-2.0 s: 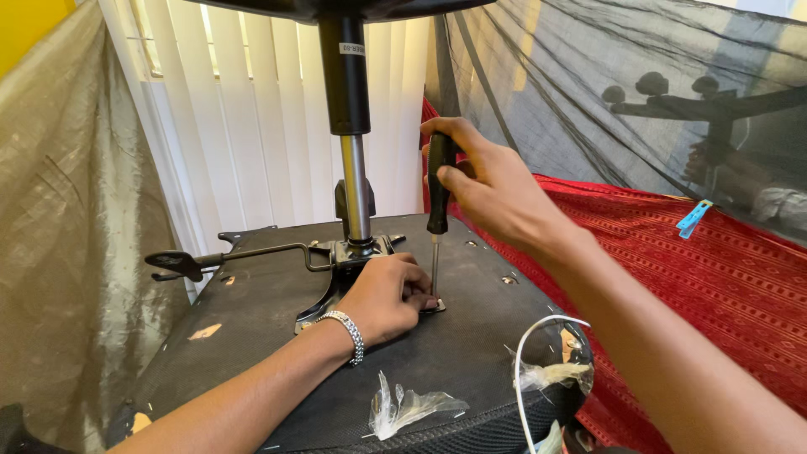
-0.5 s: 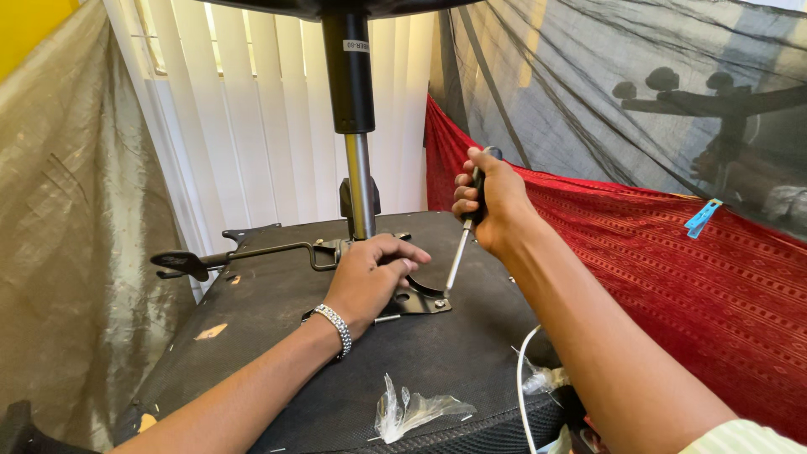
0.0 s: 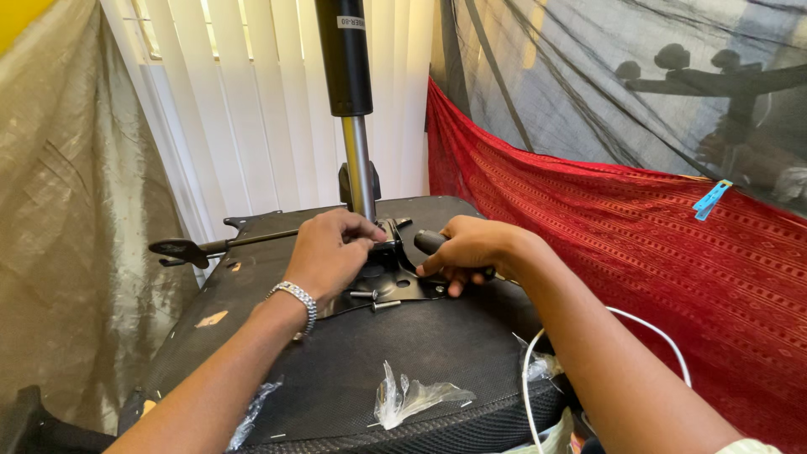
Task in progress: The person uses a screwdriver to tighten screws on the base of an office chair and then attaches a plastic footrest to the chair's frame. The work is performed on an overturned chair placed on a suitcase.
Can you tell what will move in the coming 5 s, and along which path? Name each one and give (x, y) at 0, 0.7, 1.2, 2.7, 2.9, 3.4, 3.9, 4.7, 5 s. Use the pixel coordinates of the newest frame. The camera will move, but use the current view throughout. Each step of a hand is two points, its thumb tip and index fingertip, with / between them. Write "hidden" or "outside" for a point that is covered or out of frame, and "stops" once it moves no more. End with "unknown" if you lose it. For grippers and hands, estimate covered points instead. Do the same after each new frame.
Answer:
black-handled screwdriver: (460, 257) (406, 253) (391, 280) (401, 245) (415, 232) (474, 281) (465, 274) (472, 277) (477, 283)
silver screw: (363, 294) (363, 293) (336, 248) hidden hidden hidden hidden hidden hidden
left hand: (364, 243)/(377, 241) (354, 299)/(364, 285) (337, 241)/(334, 234) (375, 237)/(375, 261) (340, 215)/(354, 232) (343, 275)/(324, 281) (343, 268)/(332, 271) (347, 273)/(326, 285) (343, 278)/(323, 288)
right hand: (420, 272)/(436, 271) (379, 277)/(400, 257) (387, 304)/(382, 283) (371, 256)/(372, 230) (385, 235)/(394, 222) (405, 277)/(416, 265) (409, 268)/(409, 250) (410, 276)/(412, 250) (417, 278)/(420, 256)

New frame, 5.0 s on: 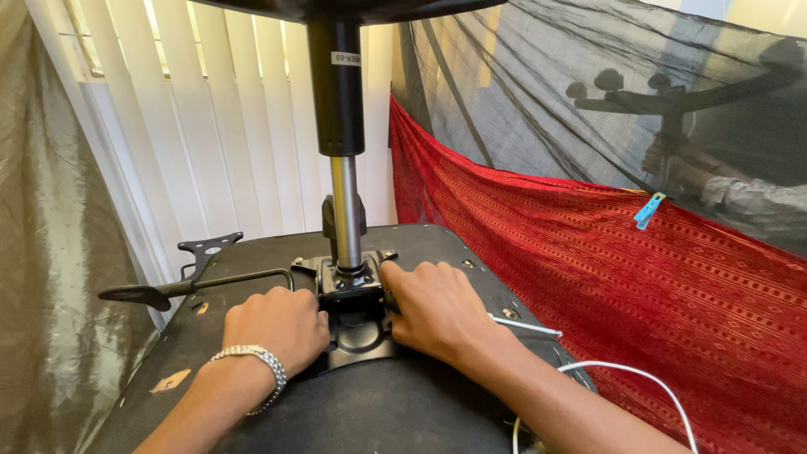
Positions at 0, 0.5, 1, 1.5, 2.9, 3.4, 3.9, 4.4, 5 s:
black-handled screwdriver: (464, 315) (481, 305) (479, 312) (466, 306) (416, 240) (413, 241) (416, 239) (442, 240) (439, 248)
left hand: (320, 316)/(299, 328) (414, 323)/(410, 311) (403, 337)/(405, 326) (400, 319)/(392, 293) (411, 337)/(402, 324) (419, 340)/(399, 322) (417, 339)/(403, 333) (420, 327)/(419, 322) (420, 336)/(420, 327)
right hand: (401, 313)/(403, 289) (420, 296)/(419, 267) (415, 303)/(407, 277) (381, 302)/(411, 295) (404, 151)/(399, 137) (376, 189)/(394, 153) (389, 178)/(393, 180) (470, 141)/(430, 172) (459, 152)/(425, 185)

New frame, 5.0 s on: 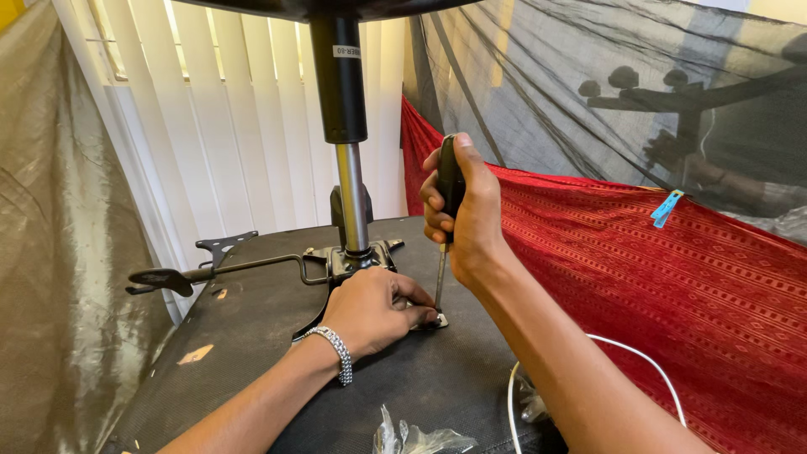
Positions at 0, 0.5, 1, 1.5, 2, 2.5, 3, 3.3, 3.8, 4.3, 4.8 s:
right hand: (466, 137)/(434, 170) (442, 185)/(477, 170) (427, 151)/(412, 136) (429, 166)/(451, 144) (435, 206)/(410, 147) (426, 200)/(452, 185) (422, 182)/(451, 173) (422, 174)/(468, 175) (423, 187)/(443, 161) (423, 184)/(405, 136) (441, 176)/(441, 146)

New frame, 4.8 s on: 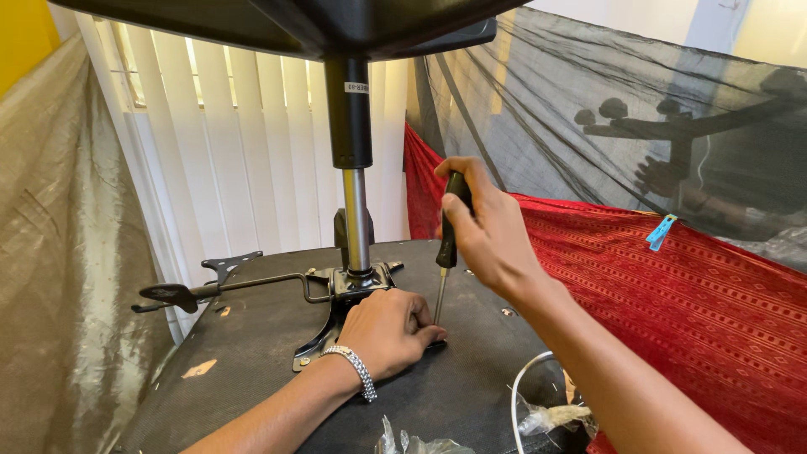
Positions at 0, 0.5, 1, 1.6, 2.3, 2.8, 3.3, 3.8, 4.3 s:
right hand: (445, 200)/(444, 173) (428, 206)/(459, 169) (436, 213)/(447, 170) (425, 226)/(414, 165) (430, 213)/(421, 181) (442, 199)/(423, 162) (436, 197)/(478, 168) (430, 221)/(435, 179) (432, 202)/(410, 170)

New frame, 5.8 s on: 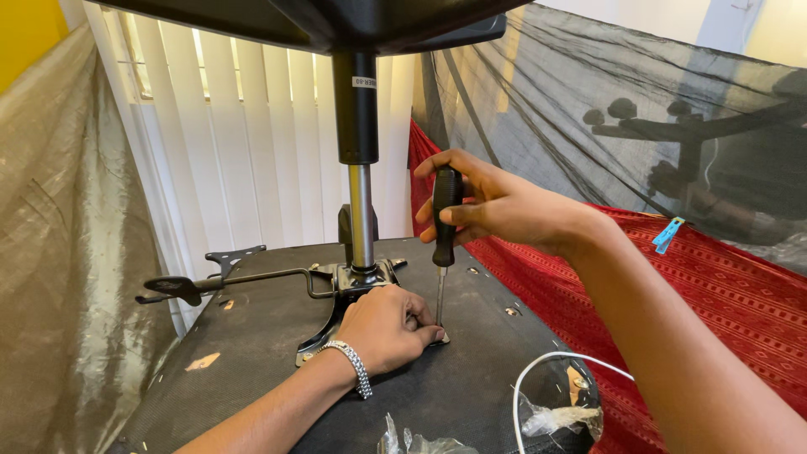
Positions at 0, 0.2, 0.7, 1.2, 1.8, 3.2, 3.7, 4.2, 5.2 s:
black-handled screwdriver: (444, 248) (440, 250) (438, 250) (444, 248) (445, 250) (466, 306) (467, 314) (432, 272) (363, 233)
left hand: (440, 336)/(425, 335) (444, 337)/(426, 335) (441, 335)/(428, 331) (444, 337)/(427, 334) (437, 339)/(430, 332) (339, 313)/(319, 318) (338, 313)/(322, 322) (271, 226)/(285, 248) (316, 263)/(325, 255)
right hand: (441, 213)/(418, 173) (416, 220)/(445, 172) (431, 208)/(401, 177) (425, 201)/(455, 169) (432, 206)/(461, 170) (404, 308)/(417, 294) (405, 310)/(422, 299) (403, 273)/(400, 241) (387, 235)/(385, 222)

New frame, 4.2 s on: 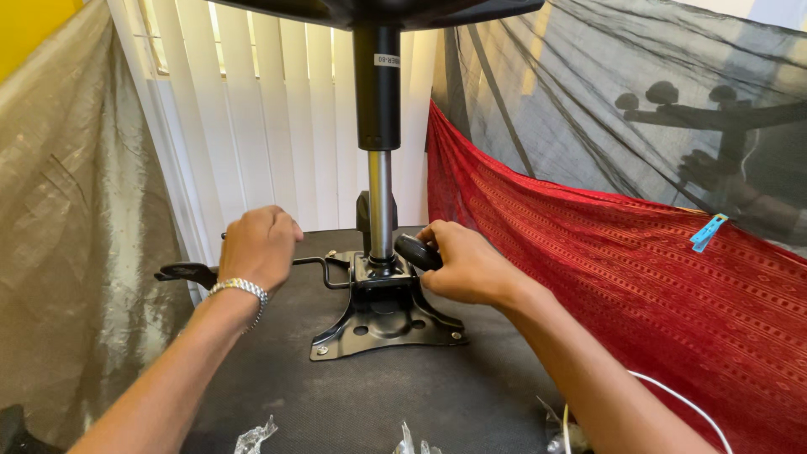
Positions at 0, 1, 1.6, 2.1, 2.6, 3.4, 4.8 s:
black-handled screwdriver: (454, 270) (379, 222) (381, 189) (374, 226) (376, 225) (428, 194) (416, 230)
left hand: (283, 215)/(297, 239) (329, 253)/(339, 245) (322, 245)/(332, 249) (321, 244)/(324, 246) (331, 250)/(338, 244) (343, 249)/(331, 235) (335, 251)/(318, 244)
right hand: (424, 270)/(420, 235) (404, 225)/(402, 212) (378, 203)/(383, 210) (401, 220)/(399, 215) (399, 225)/(397, 222) (407, 196)/(414, 211) (406, 239)/(418, 257)

